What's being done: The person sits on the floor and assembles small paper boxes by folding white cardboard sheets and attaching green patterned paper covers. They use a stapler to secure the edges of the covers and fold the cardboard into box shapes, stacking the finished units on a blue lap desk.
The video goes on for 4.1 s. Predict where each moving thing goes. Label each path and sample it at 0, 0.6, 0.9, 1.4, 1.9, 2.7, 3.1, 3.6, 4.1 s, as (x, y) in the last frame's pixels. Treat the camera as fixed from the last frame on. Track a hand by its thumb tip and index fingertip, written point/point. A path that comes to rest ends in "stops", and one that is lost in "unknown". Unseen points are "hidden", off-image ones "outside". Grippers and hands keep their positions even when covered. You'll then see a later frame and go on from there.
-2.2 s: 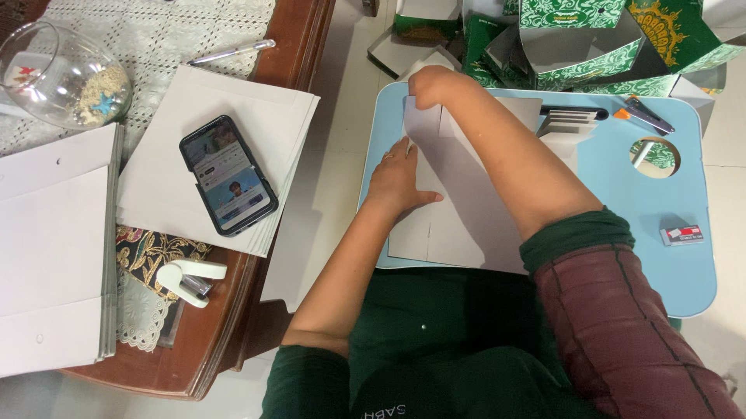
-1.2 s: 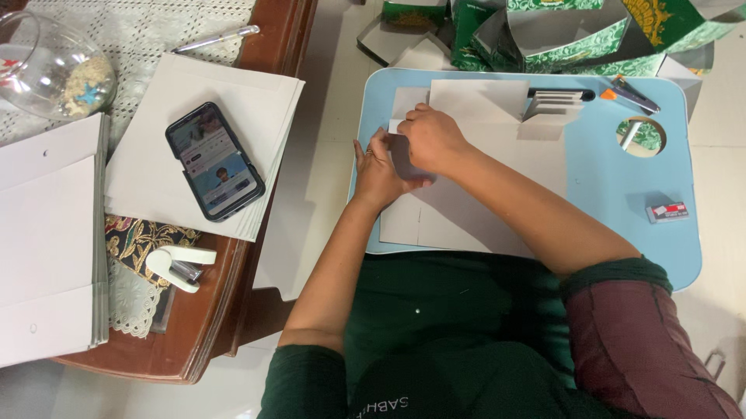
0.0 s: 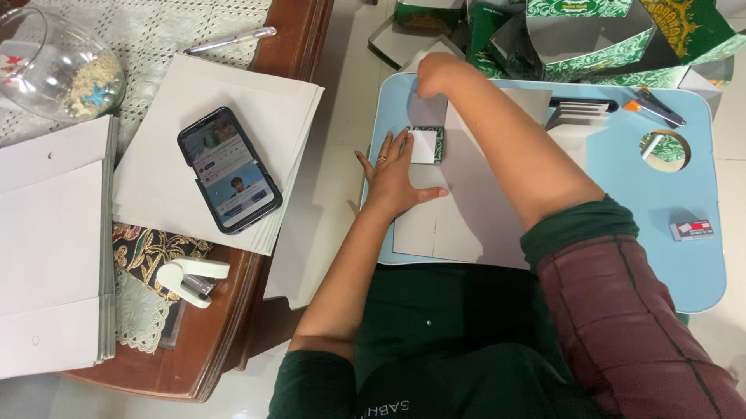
stack of white cardboard box blanks with green patterned backs: (485, 177) (486, 177) (489, 176) (484, 175) (491, 180) (471, 169) (477, 136) (541, 115) (572, 154)
left hand: (446, 202)/(406, 137) (447, 199)/(409, 136) (445, 197)/(403, 130) (432, 195)/(390, 117) (457, 155)/(469, 89) (428, 112)/(411, 102) (382, 136)/(377, 140) (413, 188)/(376, 175) (555, 127)/(601, 37)
right hand: (429, 94)/(435, 87) (429, 97)/(418, 92) (425, 140)/(417, 118) (424, 175)/(416, 147) (569, 216)/(563, 192) (615, 240)/(623, 216) (580, 197)/(574, 180) outside (671, 107)/(661, 84)

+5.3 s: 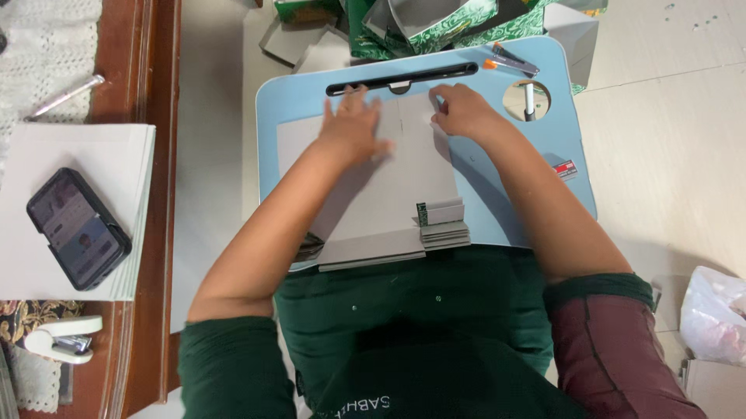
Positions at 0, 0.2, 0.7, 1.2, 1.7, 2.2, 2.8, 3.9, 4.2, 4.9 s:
left hand: (390, 153)/(377, 100) (397, 201)/(399, 132) (396, 207)/(401, 138) (399, 207)/(405, 132) (398, 204)/(406, 133) (399, 202)/(404, 130) (394, 206)/(417, 139) (398, 207)/(421, 140) (402, 207)/(404, 126) (378, 213)/(375, 144)
right hand: (436, 118)/(434, 92) (431, 107)/(428, 88) (423, 113)/(417, 91) (428, 100)/(417, 81) (427, 102)/(413, 90) (425, 118)/(410, 107) (451, 168)/(432, 155) (436, 128)/(426, 120) (450, 161)/(431, 145) (438, 118)/(434, 115)

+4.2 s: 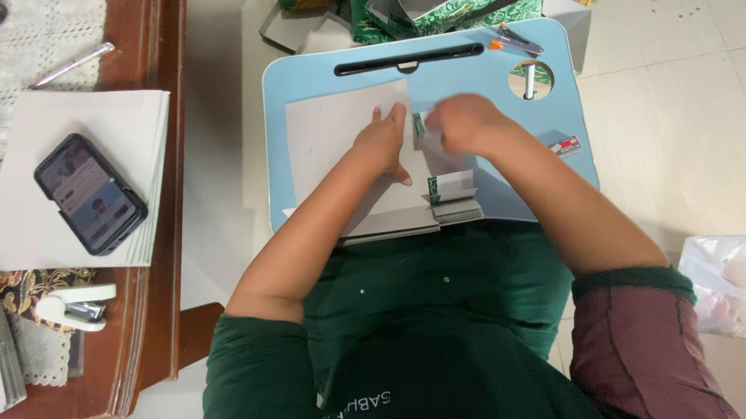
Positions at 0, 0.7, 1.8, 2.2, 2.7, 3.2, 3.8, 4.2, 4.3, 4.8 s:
left hand: (404, 187)/(406, 106) (382, 193)/(377, 124) (345, 202)/(345, 140) (347, 202)/(345, 139) (347, 200)/(348, 138) (345, 197)/(341, 152) (345, 199)/(341, 129) (345, 201)/(341, 132) (345, 202)/(341, 133) (341, 199)/(343, 125)
right hand: (452, 139)/(433, 125) (438, 98)/(435, 96) (370, 89)/(353, 71) (370, 88)/(354, 71) (361, 85)/(346, 73) (366, 134)/(356, 120) (376, 156)/(371, 143) (383, 141)/(366, 126) (394, 112)/(370, 100) (404, 117)/(403, 115)

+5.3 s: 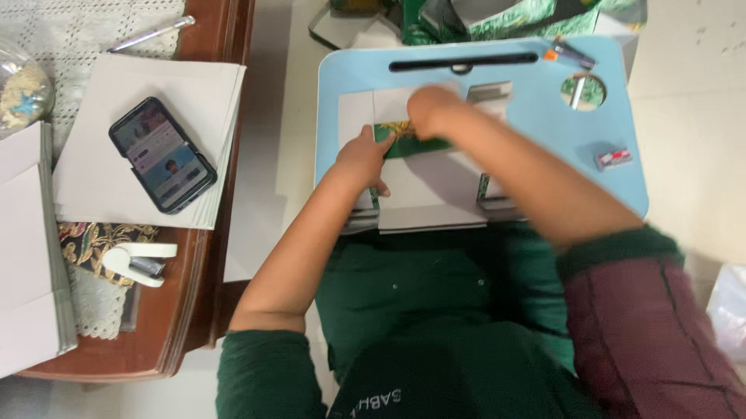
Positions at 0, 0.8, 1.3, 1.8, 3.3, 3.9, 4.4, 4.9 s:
stack of white cardboard box blanks with green patterned backs: (425, 158) (429, 164) (434, 176) stops
left hand: (381, 202)/(392, 135) (387, 203)/(368, 105) (389, 202)/(366, 102) (383, 203)/(387, 127) (383, 200)/(383, 122) (360, 189)/(358, 148) stops
right hand: (428, 130)/(423, 125) (423, 103)/(408, 80) (435, 144)/(424, 125) (433, 166)/(422, 144) (442, 135)/(435, 114) (381, 99)/(383, 93) (377, 102)/(384, 97) (376, 136)/(374, 134)

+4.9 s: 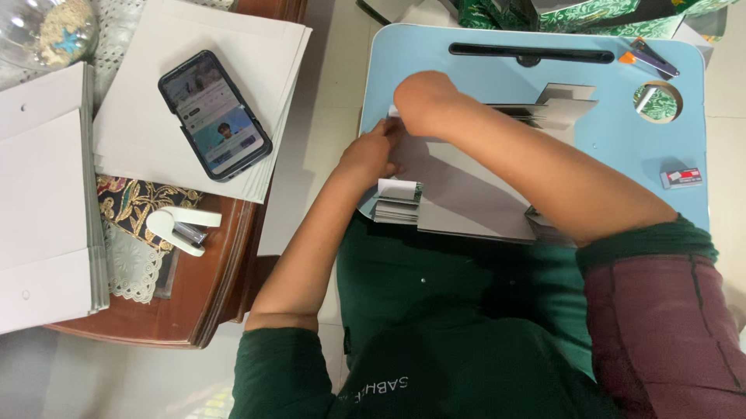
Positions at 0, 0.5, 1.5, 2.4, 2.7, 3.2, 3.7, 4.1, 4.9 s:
stack of white cardboard box blanks with green patterned backs: (480, 165) (485, 164) (475, 166) (481, 163) (484, 156) (478, 153) (505, 155) (479, 189) (459, 180)
left hand: (399, 174)/(400, 130) (397, 173)/(401, 119) (414, 112)/(398, 99) (435, 224)/(438, 188) (449, 236)/(440, 191) (411, 225)/(431, 188) (550, 256)/(530, 202) (460, 117)/(459, 63) (428, 134)/(449, 85)
right hand: (422, 119)/(420, 117) (419, 141)/(420, 142) (563, 142)/(552, 133) (523, 118)/(507, 106) (531, 131)/(520, 108) (529, 254)/(524, 218) (641, 140)/(653, 95) (551, 156)/(548, 148) (526, 142)/(531, 112)

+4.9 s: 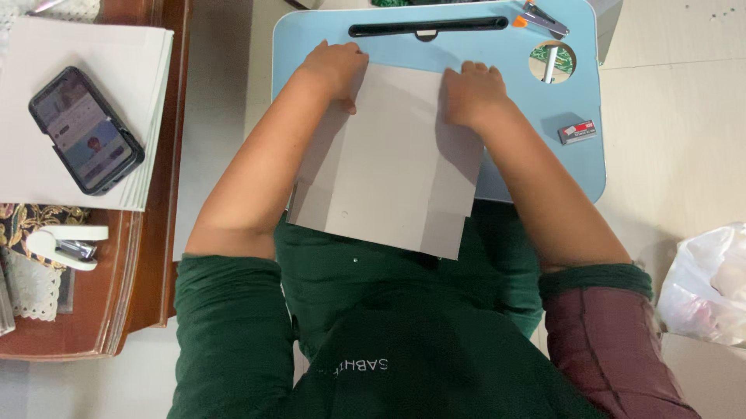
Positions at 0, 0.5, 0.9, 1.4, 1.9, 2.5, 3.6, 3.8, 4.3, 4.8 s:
stack of white cardboard box blanks with green patterned backs: (387, 158) (391, 159) (399, 169) (405, 157) (406, 174) (401, 153) (419, 162) (414, 158) (418, 163) (411, 160)
left hand: (347, 115)/(362, 60) (347, 110)/(356, 64) (347, 116)/(346, 91) (342, 91)/(348, 78) (341, 118)/(349, 106) (319, 86)/(329, 75) (339, 137)/(354, 103) (342, 138)/(351, 101) (349, 141)/(358, 108) (342, 137)/(353, 103)
right hand: (447, 110)/(448, 78) (451, 124)/(454, 68) (452, 115)/(446, 73) (454, 86)/(449, 67) (457, 119)/(448, 106) (466, 82)/(458, 77) (470, 117)/(450, 93) (456, 96)/(441, 86) (356, 81)/(372, 89) (391, 57)/(410, 68)

